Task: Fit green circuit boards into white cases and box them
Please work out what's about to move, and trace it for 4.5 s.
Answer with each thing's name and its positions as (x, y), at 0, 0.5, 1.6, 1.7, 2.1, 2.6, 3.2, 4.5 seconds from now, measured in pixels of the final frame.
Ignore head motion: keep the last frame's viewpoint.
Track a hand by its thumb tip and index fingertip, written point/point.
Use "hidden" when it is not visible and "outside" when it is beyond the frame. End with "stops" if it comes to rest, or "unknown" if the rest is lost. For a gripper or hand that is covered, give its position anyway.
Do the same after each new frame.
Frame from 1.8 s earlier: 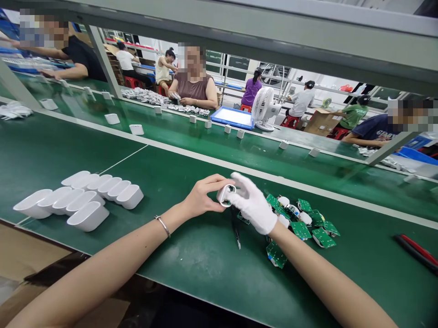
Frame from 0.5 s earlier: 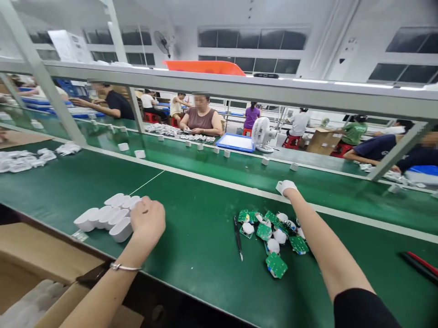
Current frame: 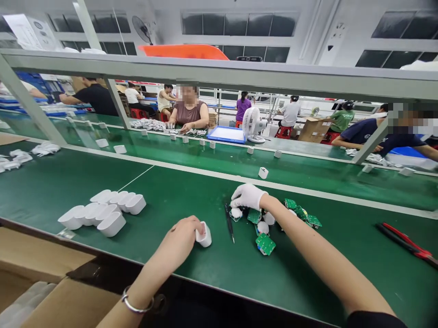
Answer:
white plastic case: (203, 234) (211, 216) (219, 186) (219, 185) (217, 185) (217, 187) (218, 187) (253, 176)
bunch of white cases: (120, 199) (120, 199) (120, 199) (120, 199) (120, 199) (120, 199) (120, 199) (98, 200)
left hand: (190, 230)/(201, 238) (219, 225)/(214, 208) (225, 194)/(224, 177) (224, 193)/(222, 175) (222, 191)/(222, 174) (223, 192)/(225, 178) (227, 195)/(224, 180) (146, 188)/(134, 184)

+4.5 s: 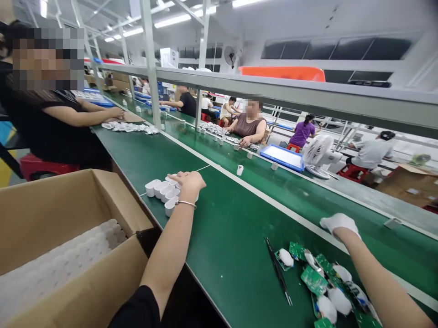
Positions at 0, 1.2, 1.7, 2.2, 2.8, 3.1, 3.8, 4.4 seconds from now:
white plastic case: (324, 223) (276, 177) stops
bunch of white cases: (174, 183) (240, 186) (240, 183) (231, 183) (225, 184) (224, 183) (229, 184) (229, 184)
bunch of white cases: (162, 193) (162, 193) (162, 193) (165, 197) (202, 198) (212, 197) stops
left hand: (204, 185)/(196, 178) (237, 183)/(229, 177) (190, 186)/(173, 174) (177, 206)/(173, 186) (216, 209)/(206, 189) (229, 208)/(213, 189) (256, 226)/(259, 218) (267, 226)/(268, 211)
right hand: (323, 214)/(331, 223) outside/(325, 325) (284, 223)/(280, 209) unknown

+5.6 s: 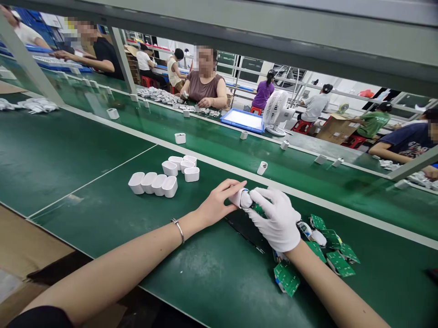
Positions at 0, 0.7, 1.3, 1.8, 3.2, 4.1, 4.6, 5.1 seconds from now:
white plastic case: (238, 197) (241, 200) (239, 199) (239, 199) (240, 200) (241, 209) stops
left hand: (238, 202)/(249, 182) (237, 203)/(252, 187) (238, 205)/(251, 188) (237, 204)/(252, 189) (242, 204)/(252, 190) (246, 213)/(250, 197) (249, 215)/(249, 201) (248, 213)/(247, 198)
right hand: (249, 204)/(249, 195) (255, 207)/(250, 200) (254, 205)/(251, 196) (253, 204)/(252, 198) (256, 208)/(251, 202) (251, 204)/(248, 188) (254, 203)/(247, 192) (258, 207)/(262, 183)

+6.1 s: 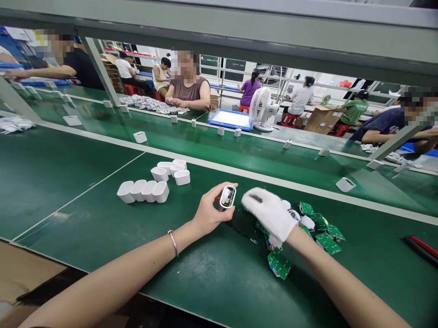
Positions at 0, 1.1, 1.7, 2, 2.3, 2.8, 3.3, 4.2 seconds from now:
white plastic case: (228, 196) (220, 199) (222, 207) (223, 207) (225, 210) (220, 199) (262, 177) (254, 163)
white plastic case: (182, 177) (182, 177) (182, 177) (182, 177) (182, 177) (182, 177) (182, 177) (223, 199)
black tweezers: (240, 231) (257, 198) (255, 198) (250, 199) (252, 198) (245, 222) (240, 242) (240, 242)
left hand: (233, 207)/(236, 188) (225, 203)/(235, 189) (228, 212)/(236, 191) (229, 210)/(236, 193) (231, 214)/(239, 195) (225, 201)/(230, 184) (212, 186)/(212, 170) (217, 208)/(222, 205)
right hand: (240, 201)/(240, 207) (246, 189)/(251, 194) (246, 190)/(250, 197) (245, 190)/(247, 198) (241, 191)/(248, 198) (233, 222)/(242, 224) (260, 178)/(264, 169) (267, 210)/(259, 205)

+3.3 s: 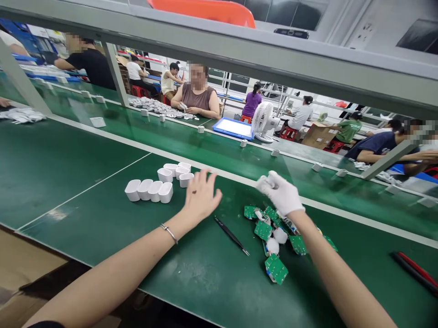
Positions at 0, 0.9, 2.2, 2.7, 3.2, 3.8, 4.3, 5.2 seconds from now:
white plastic case: (264, 185) (139, 136) stops
white plastic case: (185, 179) (226, 203) (231, 220) (231, 220) (233, 217) (256, 211) (275, 180) (257, 174)
white plastic case: hidden (186, 174) (186, 174) (186, 174) (186, 174) (186, 174) (189, 175) (195, 175)
green circuit board: hidden (270, 209) (251, 219) (248, 222) (249, 217) (250, 213) hidden hidden
left hand: (217, 190)/(217, 175) (220, 212)/(225, 209) (229, 230)/(238, 225) (227, 231)/(240, 227) (227, 226)/(235, 220) (234, 226)/(251, 206) (196, 179)/(194, 170) (200, 182)/(201, 179)
right hand: (262, 186)/(265, 178) (268, 217)/(260, 212) (253, 225)/(246, 211) (248, 227)/(240, 217) unknown

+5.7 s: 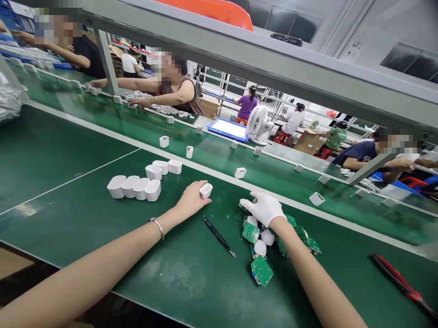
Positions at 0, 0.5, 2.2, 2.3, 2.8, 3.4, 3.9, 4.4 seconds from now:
white plastic case: (205, 190) (217, 198) (218, 203) (218, 204) (219, 209) (221, 208) (223, 212) (224, 207)
green circuit board: (245, 206) (239, 202) hidden (219, 205) (224, 201) (222, 200) (223, 202) (225, 204)
left hand: (208, 199)/(208, 182) (211, 205)/(222, 190) (217, 210)/(232, 191) (217, 210)/(233, 192) (227, 213)/(234, 196) (226, 212)/(232, 194) (229, 217)/(234, 201) (230, 219)/(233, 196)
right hand: (242, 200)/(249, 195) (234, 208)/(241, 206) unknown

